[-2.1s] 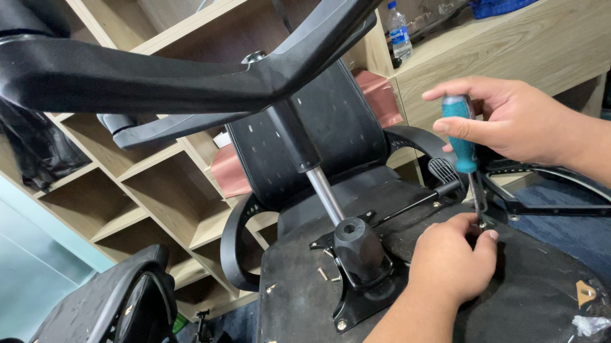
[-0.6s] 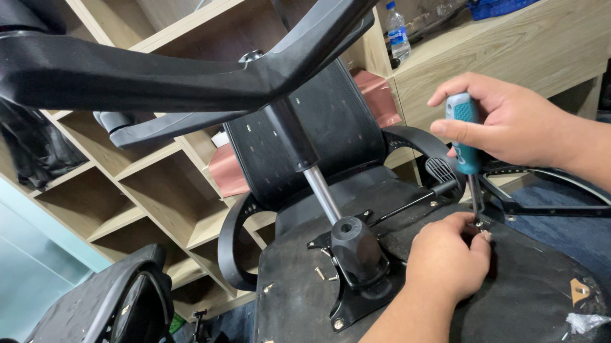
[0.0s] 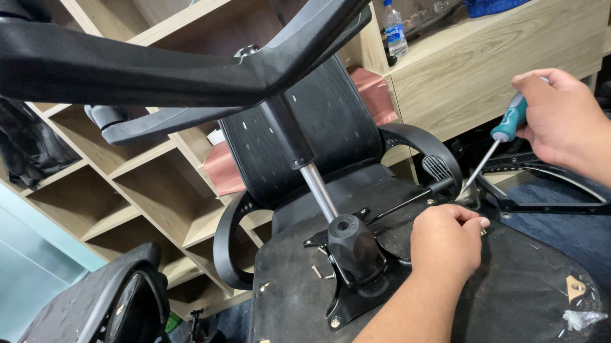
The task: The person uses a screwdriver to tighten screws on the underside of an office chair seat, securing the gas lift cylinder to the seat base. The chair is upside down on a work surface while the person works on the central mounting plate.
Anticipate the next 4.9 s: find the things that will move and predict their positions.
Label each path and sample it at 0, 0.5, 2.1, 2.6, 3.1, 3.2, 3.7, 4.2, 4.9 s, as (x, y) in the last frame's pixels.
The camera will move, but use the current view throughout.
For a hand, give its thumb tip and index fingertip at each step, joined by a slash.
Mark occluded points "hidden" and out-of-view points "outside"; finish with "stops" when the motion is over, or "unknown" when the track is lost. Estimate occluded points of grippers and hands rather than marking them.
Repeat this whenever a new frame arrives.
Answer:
left hand: (485, 222)/(480, 226) (485, 227)/(456, 209) unknown
right hand: (517, 78)/(518, 81) (505, 86)/(506, 89) (420, 157)/(413, 163) (420, 159)/(414, 165) (424, 158)/(407, 154) (421, 157)/(404, 155) (430, 173)/(426, 164) (422, 177)/(425, 176) (444, 170)/(434, 168)

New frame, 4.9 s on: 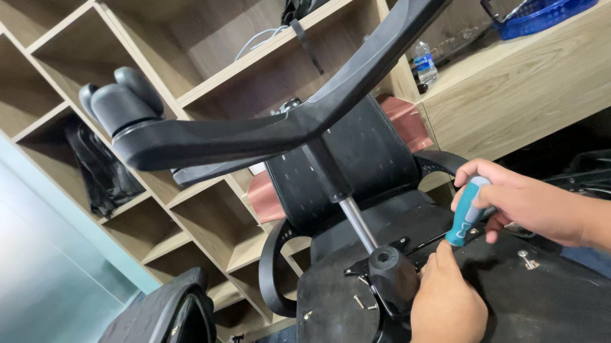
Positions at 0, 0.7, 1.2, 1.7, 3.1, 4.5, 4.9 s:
left hand: (459, 283)/(442, 243) (460, 280)/(442, 244) (466, 280)/(443, 245) (466, 280)/(443, 245) (472, 284)/(444, 249) (477, 286)/(441, 246) (477, 287)/(444, 250)
right hand: (474, 194)/(463, 191) (457, 203)/(452, 195) (464, 206)/(449, 190) (473, 200)/(455, 189) (461, 211)/(451, 193) (465, 207)/(452, 195) (456, 208)/(458, 207)

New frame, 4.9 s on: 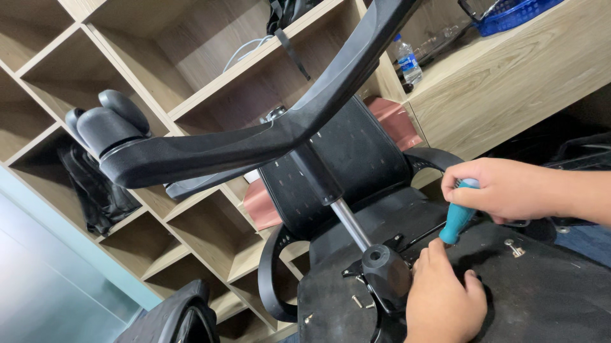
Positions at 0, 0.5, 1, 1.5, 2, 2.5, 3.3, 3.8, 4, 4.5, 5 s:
right hand: (446, 200)/(448, 200) (441, 183)/(451, 196) (443, 188)/(453, 199) (445, 187)/(449, 194) (443, 187)/(450, 197) (445, 189)/(450, 195) (451, 197)/(439, 189) (447, 195)/(437, 190) (446, 192)/(453, 196) (452, 182)/(453, 192) (444, 191)/(447, 194)

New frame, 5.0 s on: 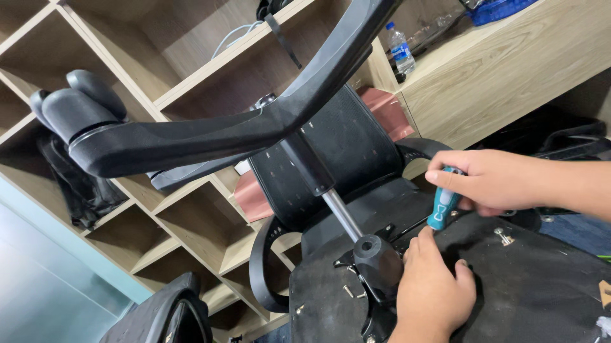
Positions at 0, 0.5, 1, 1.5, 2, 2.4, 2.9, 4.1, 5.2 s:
right hand: (437, 183)/(441, 186) (442, 190)/(439, 184) (443, 185)/(436, 176) (445, 191)/(434, 180) (445, 189)/(423, 181) (437, 189)/(432, 186) (446, 188)/(441, 191) (431, 179)/(444, 195) (438, 186)/(431, 181)

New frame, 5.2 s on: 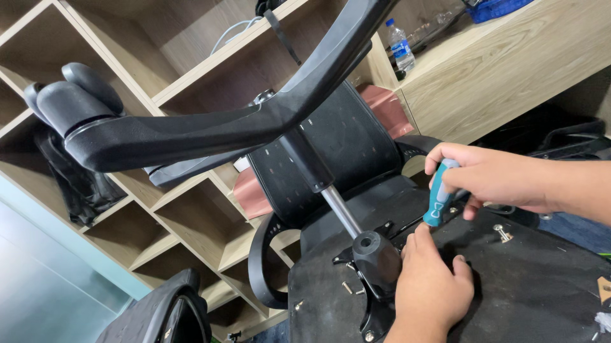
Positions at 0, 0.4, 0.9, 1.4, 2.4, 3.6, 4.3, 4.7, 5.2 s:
right hand: (438, 183)/(430, 179) (443, 188)/(425, 173) (444, 190)/(431, 177) (443, 188)/(432, 175) (443, 188)/(423, 177) (438, 186)/(429, 179) (435, 177)/(441, 186) (442, 185)/(431, 175) (436, 186)/(425, 175)

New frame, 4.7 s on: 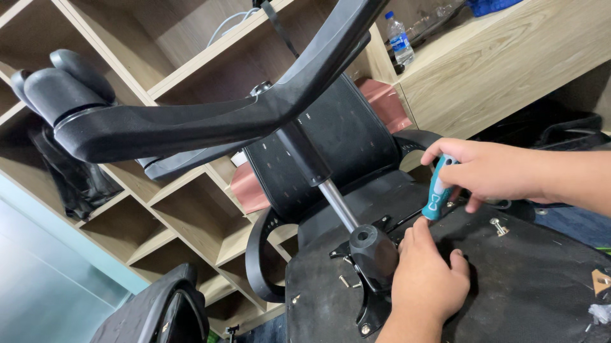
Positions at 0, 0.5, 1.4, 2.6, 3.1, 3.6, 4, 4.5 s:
left hand: (460, 256)/(424, 221) (460, 255)/(422, 220) (459, 256)/(424, 221) (458, 253)/(420, 219) (458, 255)/(421, 221) (458, 253)/(421, 220) (457, 250)/(420, 216) (474, 258)/(427, 214)
right hand: (441, 179)/(429, 169) (434, 180)/(424, 169) (439, 185)/(429, 179) (438, 184)/(425, 177) (444, 187)/(425, 176) (435, 187)/(420, 173) (432, 166)/(438, 175) (423, 173)/(426, 168)

